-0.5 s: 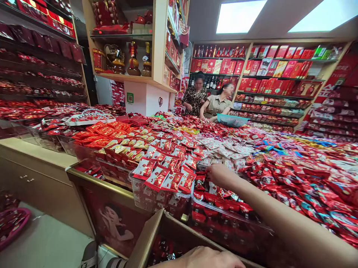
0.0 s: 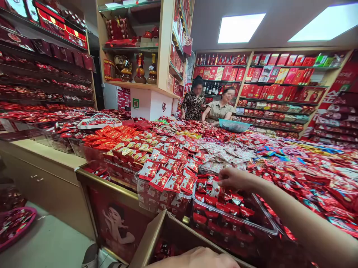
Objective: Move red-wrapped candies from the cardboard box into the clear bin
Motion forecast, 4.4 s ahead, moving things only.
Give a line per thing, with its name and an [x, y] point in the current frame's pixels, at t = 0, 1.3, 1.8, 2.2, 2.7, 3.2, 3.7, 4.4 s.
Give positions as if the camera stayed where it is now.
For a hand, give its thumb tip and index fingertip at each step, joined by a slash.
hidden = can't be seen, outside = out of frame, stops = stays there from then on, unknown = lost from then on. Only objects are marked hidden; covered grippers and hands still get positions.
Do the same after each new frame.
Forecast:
red and black wrapped candy: hidden hidden hidden hidden outside [278, 246] [218, 181] [220, 188]
right hand: [219, 183]/[222, 184] [186, 134]/[186, 136] unknown

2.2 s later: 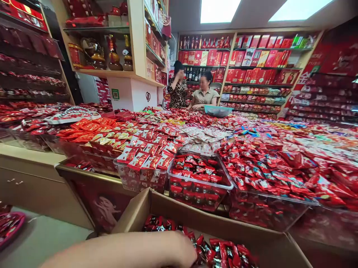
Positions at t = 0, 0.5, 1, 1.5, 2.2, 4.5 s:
red and black wrapped candy: hidden [207, 220] [225, 197] [193, 161] [194, 166] hidden
left hand: outside [209, 233]/[216, 226] [212, 231]/[218, 216] [196, 246]/[205, 240] [194, 248]/[200, 253] [196, 248]/[200, 236]

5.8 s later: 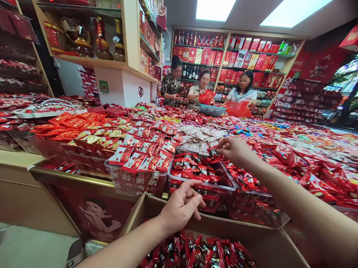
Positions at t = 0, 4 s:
left hand: [200, 195]/[201, 184] [216, 235]/[226, 209]
right hand: [218, 153]/[216, 152] [216, 233]/[206, 211]

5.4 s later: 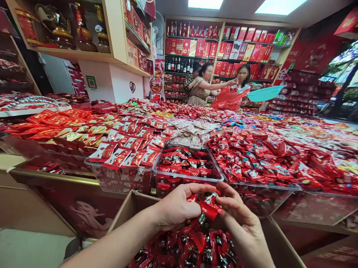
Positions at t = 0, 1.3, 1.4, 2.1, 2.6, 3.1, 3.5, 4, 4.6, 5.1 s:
handful of red-wrapped candies: [207, 210] [201, 205] [196, 198] [208, 224] [206, 223] [207, 224] [205, 224] [206, 227] [207, 220] [204, 225]
red and black wrapped candy: hidden hidden hidden hidden hidden hidden hidden hidden [199, 146] [198, 157]
left hand: [212, 217]/[221, 192] [199, 211]/[204, 186] [195, 207]/[193, 171] [206, 229]/[205, 181] [204, 228]/[206, 182] [202, 226]/[207, 184] [200, 225]/[209, 185] [200, 227]/[211, 189] [200, 218]/[211, 189] [198, 224]/[213, 195]
right hand: [224, 210]/[220, 204] [189, 144]/[188, 141] [189, 150]/[189, 147] [190, 153]/[186, 153] [190, 153]/[193, 152] [186, 156]/[185, 153] [188, 154]/[191, 153] [196, 157]/[198, 158] [199, 151]/[201, 145] [191, 151]/[193, 148]

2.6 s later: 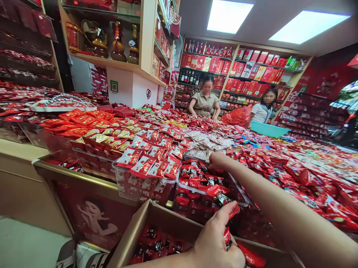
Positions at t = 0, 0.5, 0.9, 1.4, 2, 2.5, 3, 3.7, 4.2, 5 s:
handful of red-wrapped candies: [239, 249] [240, 250] [238, 249] [238, 253] [239, 245] [236, 251] [236, 253] [235, 252] [237, 258] [234, 235]
red and black wrapped candy: hidden hidden hidden hidden [224, 162] [217, 171] [209, 177] [209, 178] hidden hidden
left hand: [237, 254]/[235, 202] [233, 251]/[237, 204] [231, 250]/[240, 207] [230, 252]/[242, 211] [231, 242]/[242, 211] [228, 248]/[245, 218] [229, 252]/[247, 222] [227, 250]/[245, 221] [228, 253]/[247, 224] [251, 233]/[243, 212]
right hand: [208, 166]/[211, 165] [205, 170]/[203, 166] [206, 167]/[208, 166] [216, 172]/[218, 173] [225, 168]/[226, 161] [209, 164]/[211, 162] [205, 173]/[201, 171] [203, 169]/[202, 169] unknown

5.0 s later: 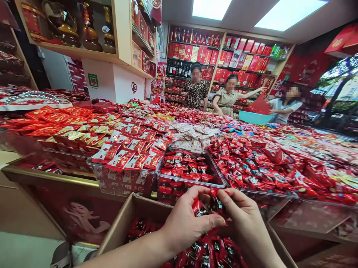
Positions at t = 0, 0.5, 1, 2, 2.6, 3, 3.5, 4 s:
handful of red-wrapped candies: [204, 216] [206, 220] [207, 227] hidden hidden hidden hidden hidden
red and black wrapped candy: [215, 201] [222, 187] [197, 150] hidden hidden hidden hidden hidden
red and black wrapped candy: hidden hidden hidden [200, 203] [213, 199] [211, 200] [201, 153] [169, 157]
left hand: [219, 212]/[214, 194] [217, 206]/[209, 193] [218, 221]/[217, 201] [196, 180]/[199, 175] [205, 186]/[207, 182] [207, 188]/[203, 179] [202, 196]/[203, 186] [215, 235]/[219, 202]
right hand: [218, 194]/[217, 200] [229, 192]/[236, 186] [194, 149]/[196, 151] [207, 203]/[206, 197] [221, 203]/[221, 202] [223, 205]/[222, 199] [201, 156]/[202, 156] [170, 154]/[171, 157]

